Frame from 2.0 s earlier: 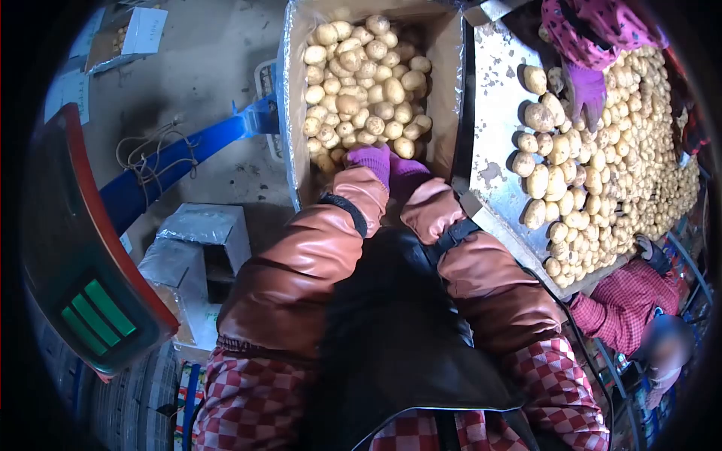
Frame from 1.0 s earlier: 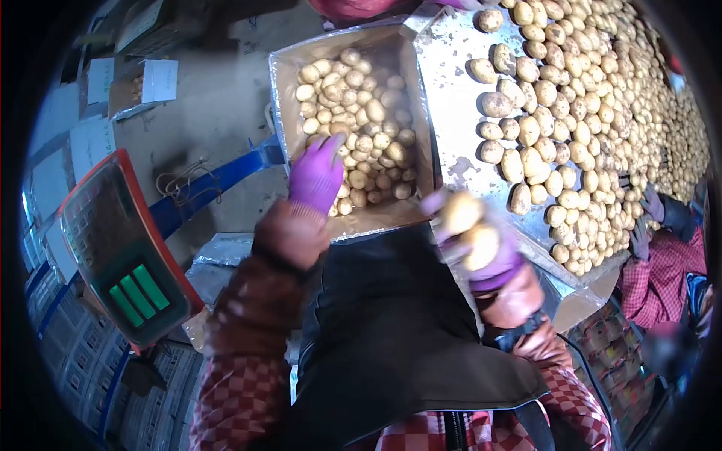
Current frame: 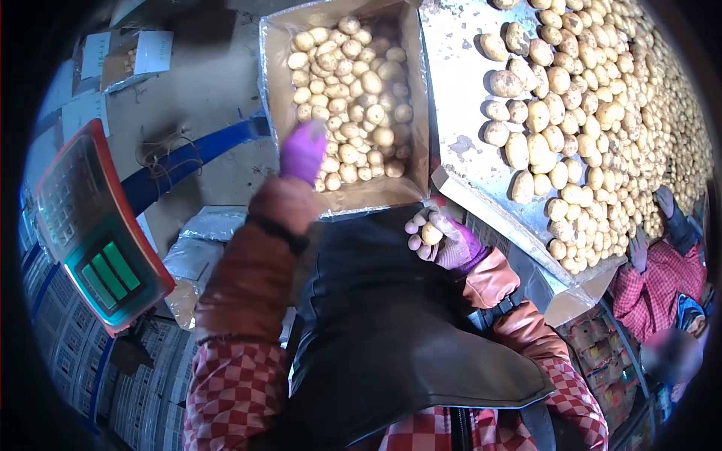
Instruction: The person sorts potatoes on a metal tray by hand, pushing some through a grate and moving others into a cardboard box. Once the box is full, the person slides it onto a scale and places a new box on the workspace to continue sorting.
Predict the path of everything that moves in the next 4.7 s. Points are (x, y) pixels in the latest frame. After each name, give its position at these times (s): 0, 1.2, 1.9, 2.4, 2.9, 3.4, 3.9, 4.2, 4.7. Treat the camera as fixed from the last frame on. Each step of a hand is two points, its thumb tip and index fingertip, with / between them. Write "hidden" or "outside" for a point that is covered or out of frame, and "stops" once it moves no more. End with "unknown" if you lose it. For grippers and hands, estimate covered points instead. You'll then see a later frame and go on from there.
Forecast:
cardboard box of potatoes: (345, 107) (345, 107) (345, 107) (327, 104) (330, 108) (341, 104) stops
clear plastic box liner: (345, 107) (345, 107) (345, 107) (327, 104) (330, 108) (341, 104) stops
small potato: (431, 233) (471, 231) (429, 248) hidden hidden hidden (447, 241) (451, 264) hidden
left hand: (324, 128)/(325, 123) (381, 124)/(376, 106) (341, 193)/(330, 167) (268, 145)/(258, 147) (278, 154)/(267, 155) (287, 148)/(277, 151) (334, 168)/(327, 144) (369, 167)/(364, 145) (371, 151)/(371, 140)
right hand: (435, 211)/(420, 221) (475, 207)/(439, 172) (423, 229)/(403, 209) (391, 173)/(410, 160) (401, 166)/(419, 153) (416, 170)/(426, 159) (425, 219)/(424, 217) (435, 235)/(419, 220) (584, 185)/(605, 170)

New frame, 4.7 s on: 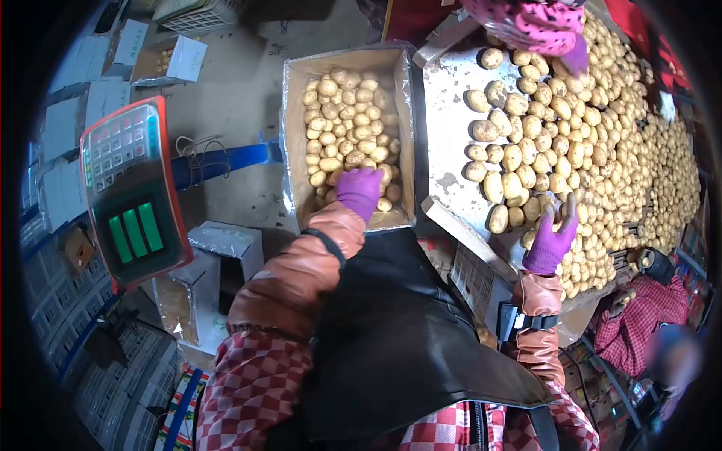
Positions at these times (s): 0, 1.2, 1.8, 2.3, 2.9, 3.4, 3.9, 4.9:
left hand: (374, 183)/(375, 175) (388, 112)/(381, 99) (473, 168)/(474, 129) (400, 180)/(400, 160) (361, 185)/(360, 182) (341, 187)/(333, 186) (358, 136)/(351, 117) (577, 252)/(581, 236)
right hand: (550, 210)/(569, 196) (514, 223)/(530, 210) (515, 225)/(529, 209) (515, 225)/(528, 209) (515, 225)/(527, 210) (514, 225)/(528, 210) (514, 231)/(529, 216) (575, 312)/(586, 304)

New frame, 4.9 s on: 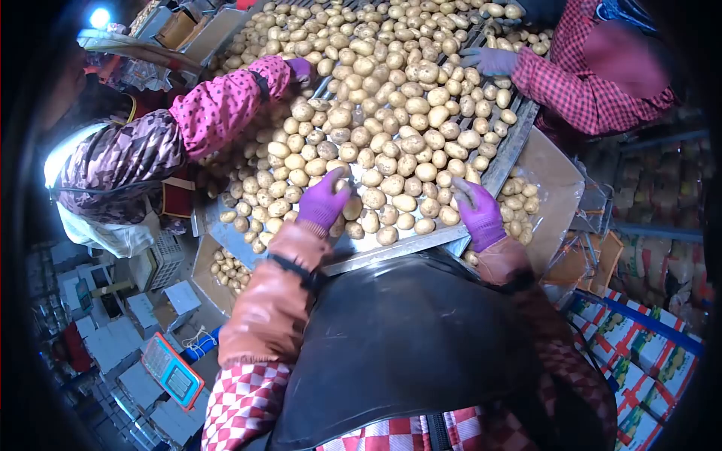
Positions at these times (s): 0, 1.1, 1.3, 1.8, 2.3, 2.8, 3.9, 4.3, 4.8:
clear plastic box liner: (226, 274) (226, 274) (226, 274) (226, 274) (226, 274) (226, 274) (239, 285) (229, 286) (224, 282)
handful of yellow potatoes: hidden (393, 201) (361, 198) (322, 236) (224, 305) hidden hidden hidden hidden
left hand: (347, 189)/(342, 174) (280, 246)/(255, 239) (278, 247)/(256, 239) (282, 246)/(261, 238) (282, 248)/(262, 239) (272, 256)/(253, 246) (258, 337)/(261, 332) (257, 312)/(255, 308) (250, 280)/(245, 277)
right hand: (457, 200)/(455, 181) (402, 205)/(383, 192) (368, 204)/(353, 191) (299, 217)/(309, 234) (254, 262)/(265, 263) (273, 262)/(279, 262) (305, 284)/(310, 282) (268, 313)/(268, 311) (280, 303)/(280, 303)

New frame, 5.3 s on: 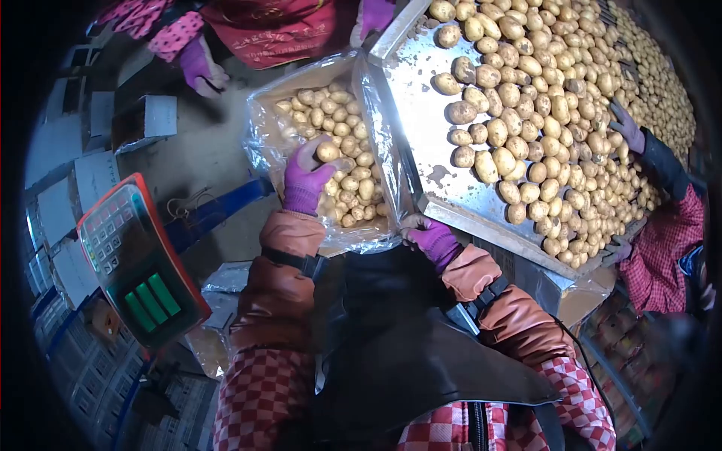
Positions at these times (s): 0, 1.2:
clear plastic box liner: (329, 156) (305, 176)
left hand: (339, 163)/(327, 138) (335, 261)/(308, 238)
right hand: (402, 232)/(399, 230) (298, 138)/(294, 131)

